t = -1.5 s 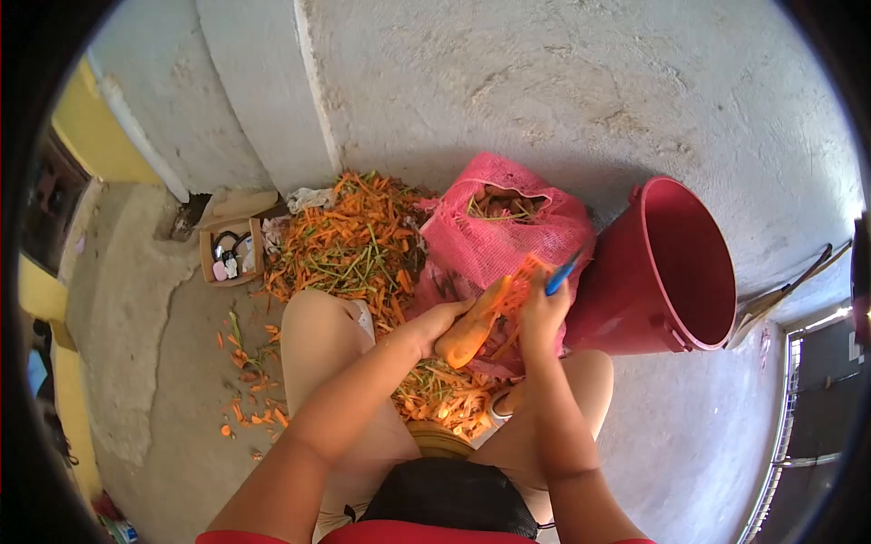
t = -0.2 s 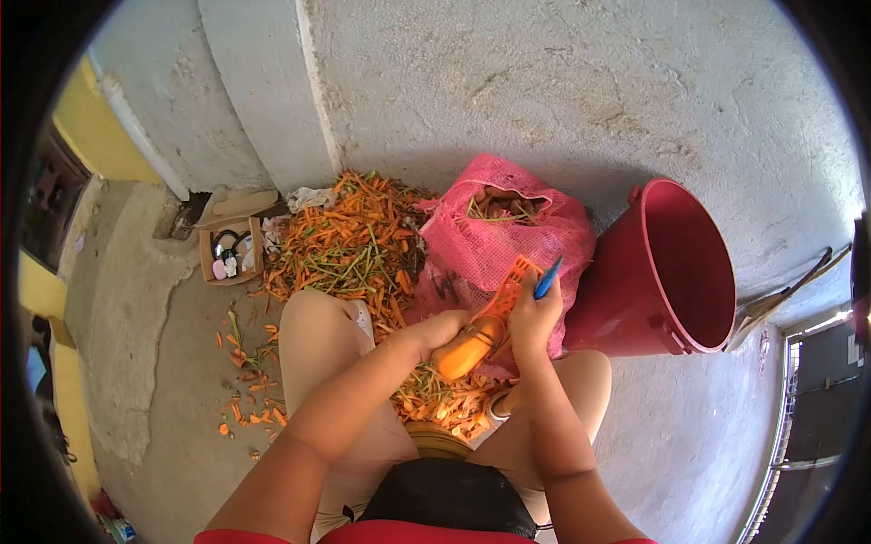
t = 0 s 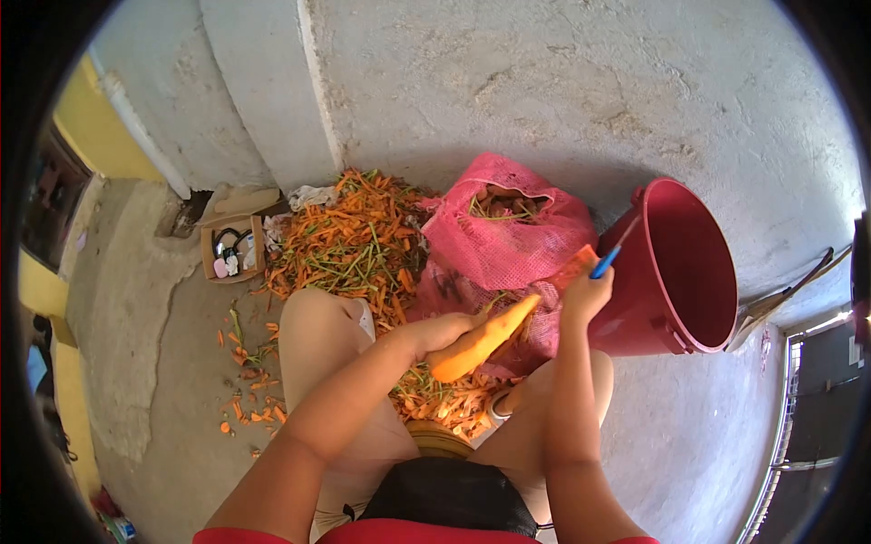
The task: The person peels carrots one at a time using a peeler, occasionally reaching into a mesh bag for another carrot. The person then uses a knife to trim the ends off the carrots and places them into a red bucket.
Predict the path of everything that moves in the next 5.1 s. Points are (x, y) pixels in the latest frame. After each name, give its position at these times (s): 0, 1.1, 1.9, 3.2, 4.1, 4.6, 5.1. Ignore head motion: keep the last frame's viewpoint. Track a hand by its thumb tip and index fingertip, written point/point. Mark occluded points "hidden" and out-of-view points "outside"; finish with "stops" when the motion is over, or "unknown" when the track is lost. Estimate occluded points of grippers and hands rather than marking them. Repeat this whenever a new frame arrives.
large carrot: (482, 341) (466, 334) (469, 333) (462, 337) (475, 344) (464, 338) (469, 336)
orange plastic peeler: (568, 273) (566, 275) (572, 276) (478, 302) (549, 282) (475, 311) (568, 281)
blue-handled knife: (611, 254) (608, 265) (614, 268) (519, 274) (592, 260) (525, 273) (615, 273)
left hand: (487, 315)/(496, 340) (483, 303)/(493, 322) (481, 299)/(489, 323) (471, 288)/(489, 303) (482, 315)/(493, 337) (468, 295)/(486, 307) (476, 304)/(489, 329)
right hand: (594, 259)/(592, 266) (589, 262)/(585, 264) (596, 266)/(594, 267) (506, 278)/(508, 285) (569, 264)/(570, 276) (497, 280)/(499, 290) (593, 266)/(590, 277)

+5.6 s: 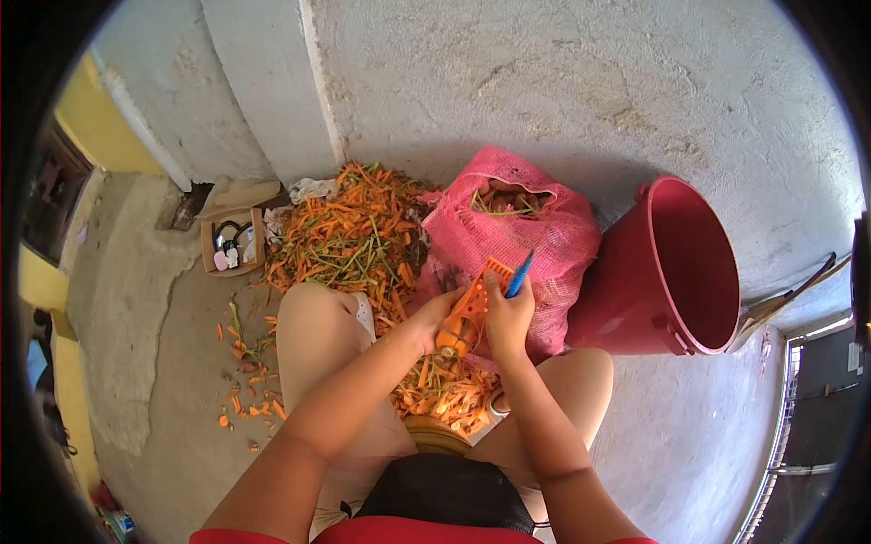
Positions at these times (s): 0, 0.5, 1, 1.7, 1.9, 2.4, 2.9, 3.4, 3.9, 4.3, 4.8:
large carrot: (459, 333) (463, 333) (467, 316) (459, 309) (467, 309) (463, 326) (471, 330) (462, 307) (455, 296) (462, 296) (462, 325)
orange plastic peeler: (472, 302) (491, 289) (566, 276) (526, 279) (524, 279) (480, 293) (515, 278) (553, 274) (541, 274) (510, 279) (476, 291)
blue-handled knife: (521, 272) (529, 263) (611, 261) (572, 265) (569, 265) (524, 275) (556, 261) (595, 264) (581, 267) (557, 267) (514, 272)
left hand: (467, 287)/(485, 299) (474, 295)/(487, 312) (477, 298)/(486, 311) (465, 297)/(473, 302) (467, 283)/(484, 298) (466, 284)/(485, 298) (474, 298)/(489, 321) (473, 293)/(475, 301) (463, 311)/(453, 296) (457, 270)/(477, 286) (467, 284)/(485, 297)
right hand: (490, 271)/(499, 285) (512, 267)/(522, 280) (587, 260)/(588, 272) (547, 260)/(546, 271) (536, 260)/(534, 266) (496, 274)/(504, 281) (532, 261)/(538, 270) (571, 261)/(568, 267) (558, 261)/(556, 269) (527, 268)/(525, 274) (498, 273)/(502, 279)

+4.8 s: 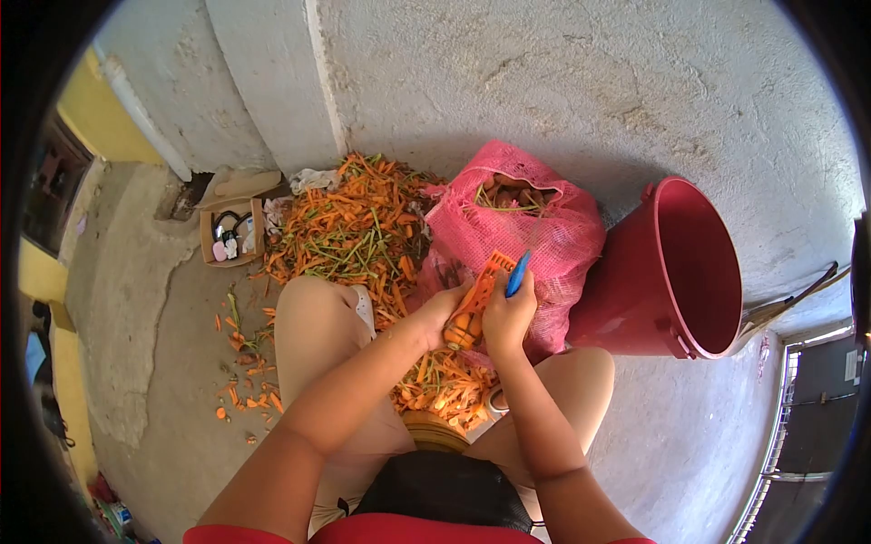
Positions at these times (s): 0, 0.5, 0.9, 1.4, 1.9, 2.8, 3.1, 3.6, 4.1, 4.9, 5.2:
large carrot: (464, 324) (486, 335) (464, 289) (460, 268) (464, 262) (452, 261) (449, 254) (455, 257) (456, 254) (464, 259) (502, 300)
orange plastic peeler: (480, 290) (575, 267) (507, 298) (495, 324) (458, 321) (486, 330) (487, 341) (498, 330) (490, 341) (491, 316) (490, 323)
blue-handled knife: (520, 271) (618, 256) (528, 265) (500, 279) (493, 258) (474, 287) (468, 298) (494, 280) (469, 298) (495, 275) (537, 266)
left hand: (470, 281)/(489, 295) (492, 300)/(500, 325) (476, 300)/(458, 292) (461, 285)/(445, 274) (466, 265)/(467, 241) (459, 297)/(461, 271) (453, 296)/(458, 258) (459, 297)/(463, 272) (455, 301)/(463, 265) (464, 302)/(473, 270) (487, 344)/(501, 297)
right hand: (503, 271)/(507, 278) (598, 259)/(599, 265) (520, 275)/(522, 277) (495, 306)/(497, 312) (466, 289)/(454, 282) (486, 310)/(501, 308) (488, 322)/(495, 313) (501, 300)/(516, 301) (495, 318)/(500, 310) (504, 290)/(514, 290) (520, 283)/(528, 288)

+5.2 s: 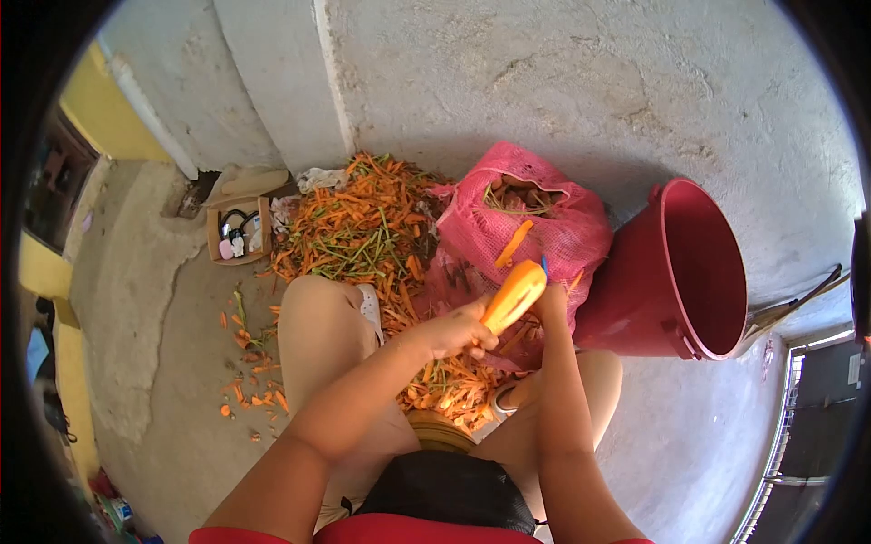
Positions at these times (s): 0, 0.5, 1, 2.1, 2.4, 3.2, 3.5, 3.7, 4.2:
large carrot: (510, 299) (465, 252) (470, 258) (463, 251) (464, 249) (476, 258) (490, 267) (504, 284) (478, 258)
orange plastic peeler: (498, 322) (496, 334) (498, 330) (504, 318) (490, 324) (498, 323) (519, 309) (534, 306) (501, 323)
blue-handled knife: (544, 267) (483, 290) (488, 290) (511, 271) (481, 279) (494, 282) (529, 265) (552, 263) (491, 280)
left hand: (496, 342)/(510, 296) (468, 287)/(470, 273) (470, 299)/(477, 266) (467, 265)/(466, 267) (472, 279)/(469, 266) (472, 297)/(481, 263) (477, 314)/(488, 271) (488, 323)/(501, 281) (477, 278)/(482, 265)
right hand: (527, 283)/(535, 288) (505, 316)/(508, 309) (505, 308)/(516, 304) (517, 297)/(524, 296) (495, 304)/(504, 299) (506, 302)/(514, 299) (528, 284)/(537, 286) (547, 281)/(550, 284) (505, 304)/(514, 295)

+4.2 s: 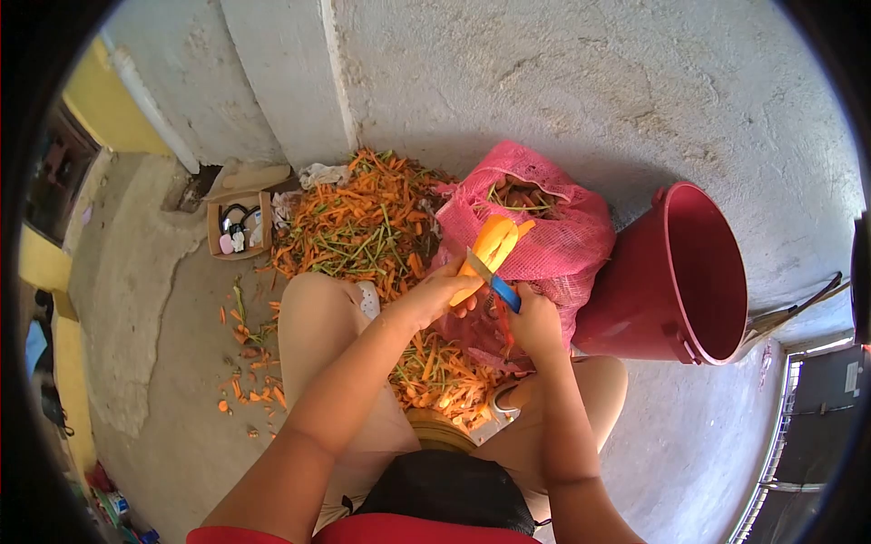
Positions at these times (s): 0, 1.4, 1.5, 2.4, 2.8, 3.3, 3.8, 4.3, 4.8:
large carrot: (482, 258) (474, 266) (471, 267) (475, 274) (468, 261) stops
orange plastic peeler: (504, 324) (534, 298) (527, 303) (531, 302) (491, 330) (495, 314) stops
blue-handled knife: (494, 280) (543, 254) (535, 257) (539, 257) (481, 290) (496, 273) stops
left hand: (480, 278)/(485, 266) (476, 292)/(480, 268) (475, 286)/(478, 263) (475, 301)/(479, 281) (467, 288)/(465, 281) (471, 291)/(473, 278) (467, 296)/(470, 282) (466, 295)/(467, 284) (464, 296)/(463, 280)
right hand: (507, 305)/(517, 296) (543, 277)/(548, 279) (536, 281)/(543, 282) (540, 283)/(544, 284) (500, 313)/(503, 304) (505, 290)/(518, 290) (499, 287)/(513, 287) (497, 283)/(509, 288) (491, 283)/(503, 292)

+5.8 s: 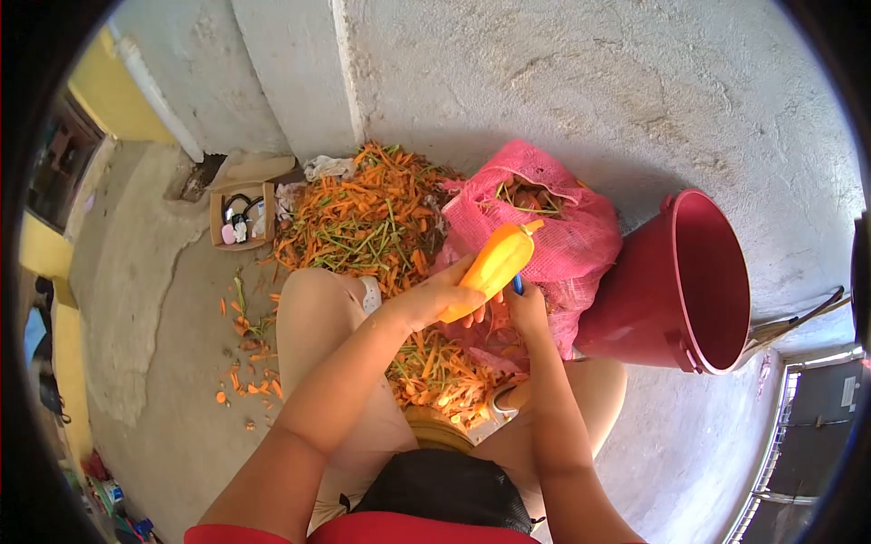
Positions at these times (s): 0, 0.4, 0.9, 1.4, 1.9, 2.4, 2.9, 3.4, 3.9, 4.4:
large carrot: (490, 271) (457, 261) (453, 250) (461, 253) (468, 267) (495, 316) (434, 251) (561, 252) hidden hidden
orange plastic peeler: (499, 317) (499, 315) (491, 327) (485, 327) (484, 332) (488, 329) (493, 325) (566, 320) (619, 291) (606, 290)
blue-handled knife: (517, 283) (516, 278) (499, 290) (493, 289) (495, 295) (504, 291) (513, 285) (604, 287) (660, 285) (649, 268)
left hand: (486, 294)/(497, 268) (472, 269)/(474, 239) (463, 264)/(450, 243) (464, 266)/(454, 245) (468, 284)/(464, 261) (498, 355)/(517, 318) (414, 214)/(436, 215) (504, 254)/(515, 248) (520, 285)/(515, 276) (509, 249)/(515, 236)
right hand: (507, 287)/(508, 292) (506, 293)/(509, 299) (497, 308)/(498, 303) (491, 308)/(494, 306) (490, 314)/(493, 319) (480, 319)/(481, 322) (495, 293)/(472, 295) (582, 292)/(575, 289) (643, 278)/(636, 265) (626, 268)/(616, 266)

